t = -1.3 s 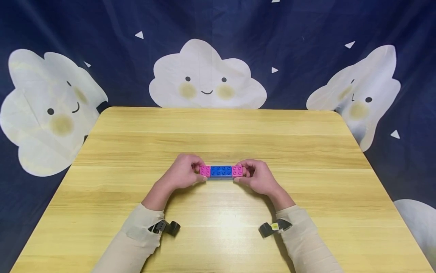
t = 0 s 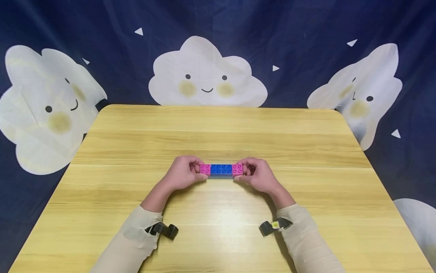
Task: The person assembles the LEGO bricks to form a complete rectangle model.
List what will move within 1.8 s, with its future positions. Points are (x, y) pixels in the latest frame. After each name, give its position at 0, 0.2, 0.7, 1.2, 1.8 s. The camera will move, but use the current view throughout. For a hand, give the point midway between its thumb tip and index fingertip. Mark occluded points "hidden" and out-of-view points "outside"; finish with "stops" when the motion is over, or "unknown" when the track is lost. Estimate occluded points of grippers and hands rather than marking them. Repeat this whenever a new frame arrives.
left hand: (204, 174) (203, 171) (204, 165) (202, 165) unknown

